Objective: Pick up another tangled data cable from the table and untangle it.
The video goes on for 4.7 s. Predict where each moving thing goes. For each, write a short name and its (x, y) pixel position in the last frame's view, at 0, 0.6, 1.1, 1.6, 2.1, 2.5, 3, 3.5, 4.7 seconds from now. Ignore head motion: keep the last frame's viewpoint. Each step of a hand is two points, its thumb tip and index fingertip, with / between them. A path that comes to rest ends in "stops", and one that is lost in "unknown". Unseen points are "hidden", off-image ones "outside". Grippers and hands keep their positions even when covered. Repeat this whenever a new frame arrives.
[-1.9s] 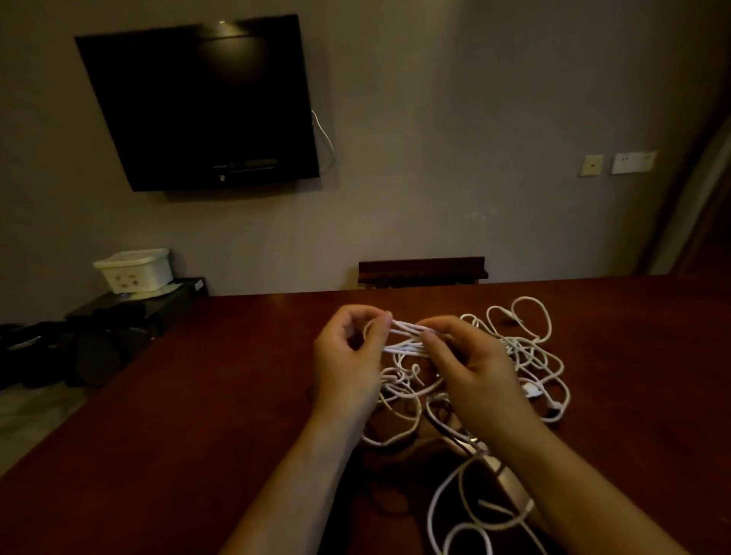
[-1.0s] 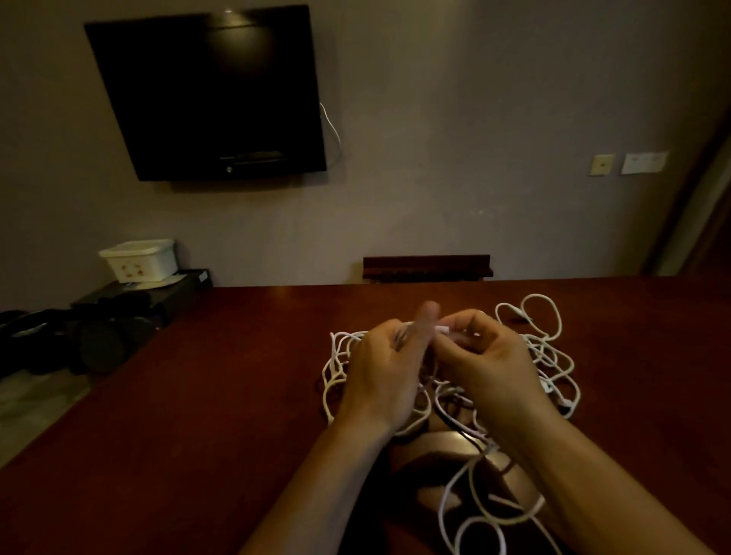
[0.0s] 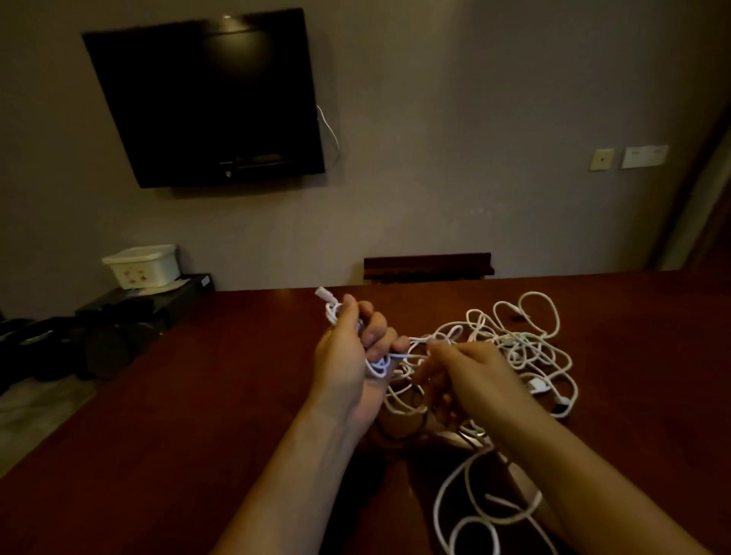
white data cable: (360, 340) (402, 328) (375, 328) (366, 330) (378, 355) (374, 323) (423, 339) (399, 323) (394, 202)
left hand: (349, 298)/(373, 313) (408, 313)/(431, 321) (376, 296)/(393, 337) (388, 304)/(405, 339) (382, 289)/(397, 321) (372, 298)/(383, 331) (444, 336)/(445, 362) (424, 292)/(446, 325) (452, 219)/(416, 235)
right hand: (430, 337)/(418, 375) (422, 349)/(408, 328) (424, 341)/(409, 349) (397, 378)/(386, 364) (415, 347)/(394, 363) (440, 320)/(450, 298) (456, 317)/(452, 288) (406, 355)/(410, 318) (432, 208)/(437, 226)

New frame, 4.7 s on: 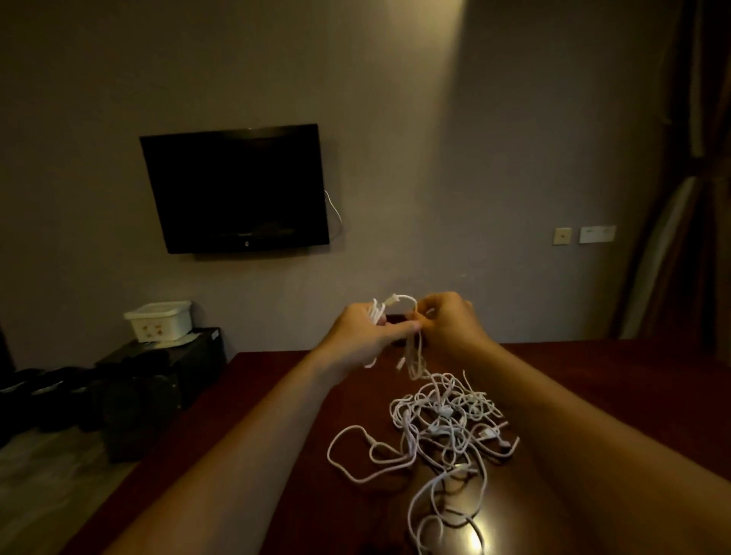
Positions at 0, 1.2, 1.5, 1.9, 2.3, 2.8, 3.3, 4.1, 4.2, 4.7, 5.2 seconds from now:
white data cable: (386, 314) (398, 348) (392, 348) (391, 341) (390, 333) (386, 343) (388, 359) (378, 356) (369, 370) (375, 332) (403, 368)
left hand: (419, 329)/(399, 337) (403, 380)/(397, 361) (391, 373)/(382, 362) (408, 375)/(395, 355) (377, 342)/(378, 342) (390, 362)/(378, 360) (392, 379)/(383, 369) (359, 372)/(355, 361) (343, 380)/(341, 366) (380, 325)/(384, 349) (414, 409)/(414, 402)
right hand: (410, 315)/(413, 326) (413, 313)/(417, 341) (418, 311)/(413, 341) (419, 305)/(413, 334) (424, 326)/(419, 343) (421, 330)/(414, 348) (435, 325)/(424, 341) (411, 322)/(424, 356) (432, 352)/(439, 350) (393, 342)/(420, 358) (414, 335)/(418, 350)

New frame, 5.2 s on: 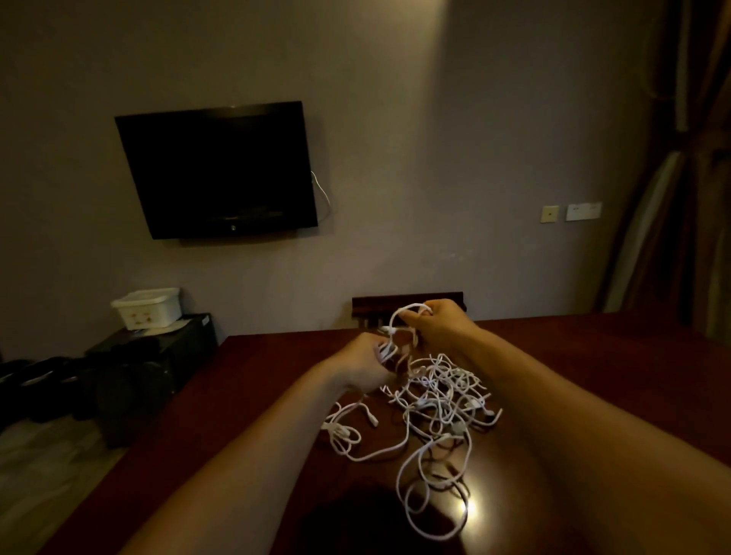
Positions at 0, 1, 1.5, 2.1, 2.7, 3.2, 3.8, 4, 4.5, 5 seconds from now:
white data cable: (391, 343) (380, 308) (383, 331) (377, 371) (383, 382) (387, 362) (375, 363) (380, 360) (392, 372) (401, 386)
left hand: (402, 383)/(402, 376) (379, 313)/(383, 326) (391, 334)/(390, 343) (378, 353)/(394, 373) (370, 348)/(400, 368) (372, 345)/(410, 359) (378, 356)/(399, 367) (383, 354)/(389, 362) (403, 369)/(412, 376) (416, 392)/(415, 385)
right hand: (401, 312)/(405, 326) (416, 299)/(427, 314) (409, 338)/(423, 324) (423, 352)/(431, 331) (397, 373)/(380, 391) (397, 362)/(378, 371) (390, 377)/(380, 382) (404, 366)/(405, 353) (405, 367)/(408, 349) (400, 370)/(396, 367)

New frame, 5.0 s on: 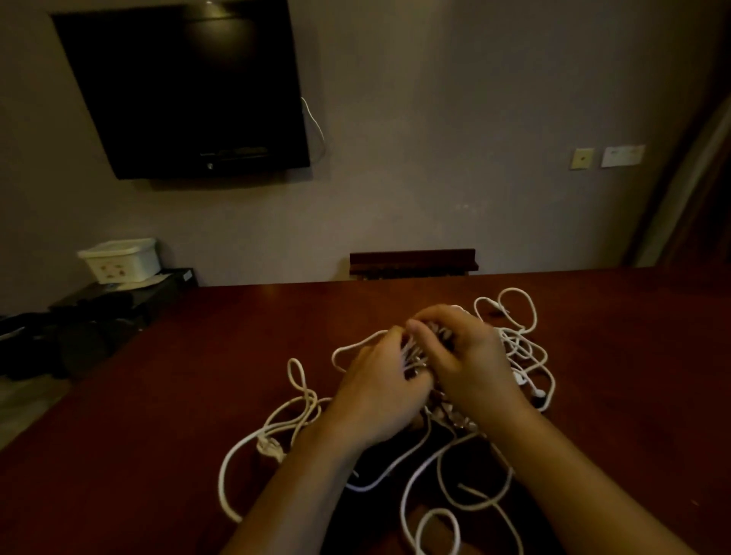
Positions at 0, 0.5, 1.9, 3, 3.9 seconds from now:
white data cable: (412, 352) (386, 311) (382, 311) (379, 326) (434, 323)
left hand: (435, 362)/(433, 351) (372, 306)/(394, 325) (376, 298)/(409, 296) (387, 306)/(416, 328) (457, 368)/(449, 310)
right hand: (412, 329)/(406, 324) (423, 319)/(422, 324) (396, 338)/(388, 307) (419, 325)/(422, 301) (407, 311)/(388, 322)

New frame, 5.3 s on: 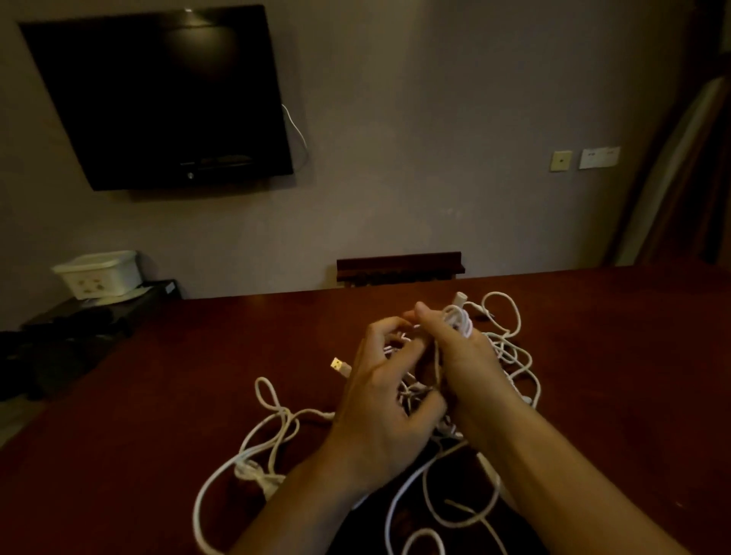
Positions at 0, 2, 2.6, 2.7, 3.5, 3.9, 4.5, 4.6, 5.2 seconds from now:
white data cable: (452, 326) (411, 341) (367, 329) (362, 326) (406, 347) (391, 335) (330, 334) (333, 338) (385, 349)
right hand: (417, 308)/(401, 320) (404, 340)/(389, 336) (400, 353)/(380, 317) (379, 368)/(366, 347) (398, 327)/(391, 335) (398, 313)/(393, 323) (361, 373)/(354, 358) (357, 373)/(346, 360) (396, 334)/(382, 332)

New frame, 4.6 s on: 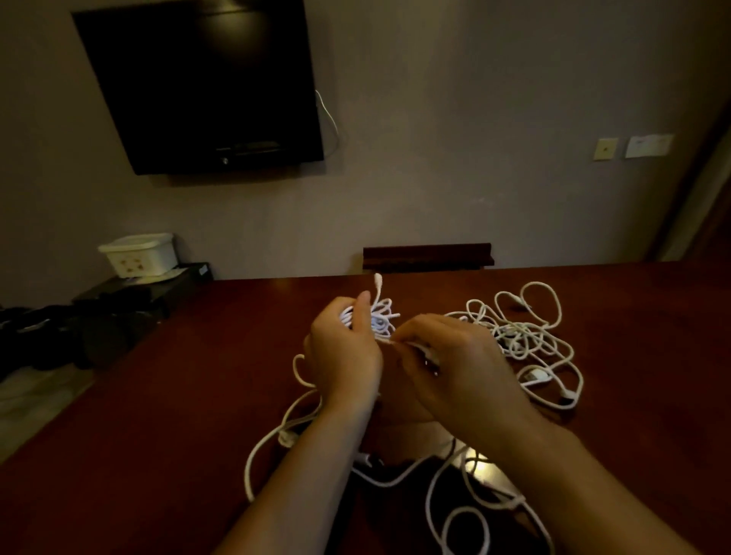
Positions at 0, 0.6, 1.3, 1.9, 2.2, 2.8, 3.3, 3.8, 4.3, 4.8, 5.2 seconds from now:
white data cable: (373, 319) (425, 332) (406, 322) (413, 316) (419, 315) (415, 307) (404, 304) (408, 310) (409, 311) (416, 309) (413, 303)
left hand: (359, 292)/(371, 321) (401, 282)/(418, 321) (388, 289)/(398, 321) (424, 318)/(422, 304) (425, 332)/(426, 310) (420, 310)/(427, 316) (407, 310)/(409, 292) (412, 306)/(417, 288) (409, 303)/(413, 303) (418, 313)/(423, 294) (423, 317)/(417, 286)
right hand: (398, 354)/(388, 341) (436, 318)/(422, 316) (409, 336)/(408, 323) (435, 316)/(436, 297) (427, 328)/(423, 305) (437, 320)/(432, 293) (432, 326)/(423, 299) (438, 316)/(431, 289) (431, 322)/(433, 301) (429, 314)/(444, 287) (428, 324)/(424, 297)

